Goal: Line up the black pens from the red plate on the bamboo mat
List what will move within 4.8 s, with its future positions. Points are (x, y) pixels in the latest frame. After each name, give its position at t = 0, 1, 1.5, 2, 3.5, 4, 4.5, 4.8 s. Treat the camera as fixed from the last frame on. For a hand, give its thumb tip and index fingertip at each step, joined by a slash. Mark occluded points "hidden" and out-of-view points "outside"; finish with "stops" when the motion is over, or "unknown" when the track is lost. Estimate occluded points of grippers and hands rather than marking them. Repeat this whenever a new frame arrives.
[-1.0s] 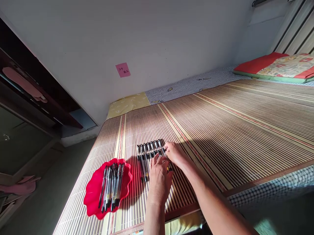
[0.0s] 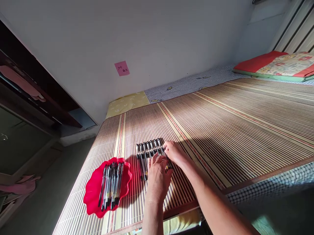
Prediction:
black pen with clear barrel: hidden hidden hidden hidden hidden hidden (112, 167) (147, 147)
pen cap: hidden hidden hidden hidden hidden hidden (112, 155) (146, 134)
left hand: (169, 170)/(172, 163) (167, 168)/(171, 161) (168, 168)/(170, 159) (168, 167)/(172, 161) (174, 161)/(168, 177) unknown
right hand: (166, 150)/(162, 149) (168, 151)/(163, 149) (167, 151)/(163, 148) (167, 150)/(163, 149) (167, 127)/(172, 138) (172, 124)/(176, 134) (169, 127)/(171, 133) (160, 132)/(159, 136)

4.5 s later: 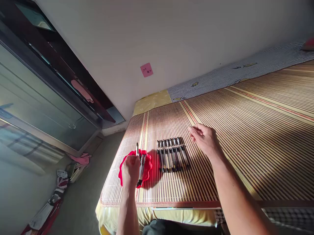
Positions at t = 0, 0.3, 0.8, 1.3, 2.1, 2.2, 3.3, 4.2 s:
black pen with clear barrel: (137, 155) (165, 143) (173, 146) (160, 150) (160, 150) (160, 150) (164, 149) (168, 151)
pen cap: (137, 146) (164, 132) (176, 136) (207, 127) (186, 139) (186, 139) hidden hidden
left hand: (142, 154)/(141, 158) (168, 145)/(163, 148) (177, 144)/(175, 148) (162, 146)/(162, 151) (162, 145)/(163, 149) (162, 145)/(163, 149) (167, 146)/(164, 150) (174, 149)/(168, 149)
right hand: (187, 127)/(189, 133) (177, 131)/(176, 135) (170, 136)/(174, 140) (202, 123)/(203, 125) (189, 143)/(182, 137) (189, 143)/(182, 137) (171, 135)/(169, 137) (167, 140)/(171, 144)

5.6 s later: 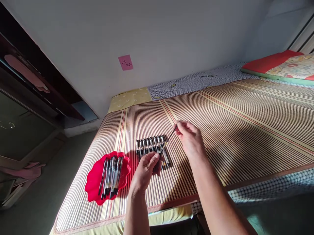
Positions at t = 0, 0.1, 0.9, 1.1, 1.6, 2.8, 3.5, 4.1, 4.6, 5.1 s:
black pen with clear barrel: (156, 161) (151, 159) (150, 156) (152, 157) (167, 156) stops
thin pen refill: (169, 138) (181, 131) (176, 157) (172, 156) hidden hidden hidden hidden hidden hidden
left hand: (160, 152)/(162, 161) (156, 150)/(157, 155) (151, 147)/(153, 149) (155, 149)/(156, 150) (169, 166)/(174, 159) (168, 165)/(172, 157) (156, 154)/(158, 151) (158, 156)/(160, 153) (121, 164)/(121, 166) (116, 173)/(111, 177)
right hand: (177, 122)/(176, 123) (186, 119)/(184, 121) (172, 143)/(174, 145) (167, 142)/(168, 143) (172, 149)/(170, 147) (170, 147)/(169, 150) (168, 150)/(169, 151) (171, 151)/(172, 153) (174, 143)/(173, 145) (174, 141)/(173, 143)

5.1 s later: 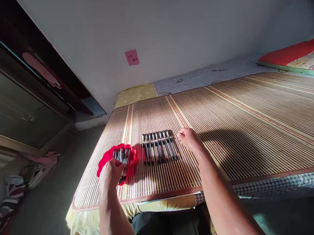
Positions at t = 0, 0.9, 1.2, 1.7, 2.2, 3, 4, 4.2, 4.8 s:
black pen with clear barrel: (121, 163) (161, 142) (161, 148) (143, 147) (148, 146) (150, 145) (152, 144) (154, 146) (158, 155)
pen cap: hidden (163, 133) (177, 123) (178, 125) (172, 131) (172, 132) hidden hidden hidden
left hand: (124, 162)/(120, 166) (163, 144)/(163, 148) (165, 145)/(163, 151) (149, 141)/(147, 145) (152, 141)/(151, 144) (154, 142)/(153, 144) (157, 141)/(154, 143) (158, 142)/(155, 143) (160, 144)/(165, 154)
right hand: (179, 135)/(178, 138) (160, 136)/(158, 136) (176, 121)/(174, 125) (177, 126)/(175, 126) (173, 130)/(171, 130) (175, 137)/(170, 128) (159, 130)/(157, 133) (153, 134)/(154, 136) (159, 137)/(159, 140)

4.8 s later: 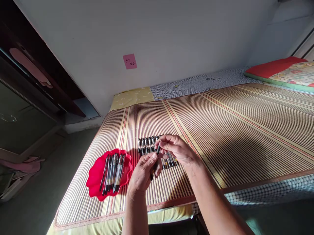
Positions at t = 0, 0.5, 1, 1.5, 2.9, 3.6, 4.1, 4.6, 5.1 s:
black pen with clear barrel: (155, 162) (159, 155) (159, 155) (161, 162) (151, 156) (159, 154) (164, 158) (176, 155) (176, 155)
thin pen refill: hidden hidden hidden hidden (162, 144) (170, 147) (177, 153) hidden hidden
left hand: (158, 150)/(163, 161) (167, 150)/(157, 154) (166, 150)/(160, 155) (164, 149)/(164, 157) (162, 151)/(158, 158) (163, 148)/(165, 150) (168, 157)/(170, 154) (177, 166)/(183, 159) (177, 167)/(183, 163)
right hand: (157, 143)/(156, 146) (158, 141)/(160, 145) (161, 141)/(160, 143) (164, 142)/(161, 143) (165, 132)/(164, 133) (167, 139)/(171, 141) (173, 142)/(175, 145) (176, 147)/(175, 146) (176, 147)/(173, 145)

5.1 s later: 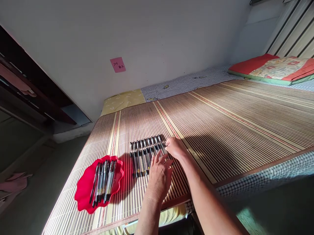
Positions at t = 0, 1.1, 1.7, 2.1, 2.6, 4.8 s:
left hand: (169, 169)/(175, 163) (164, 165)/(170, 165) (165, 166)/(173, 162) (167, 167)/(172, 164) (164, 161)/(167, 158) unknown

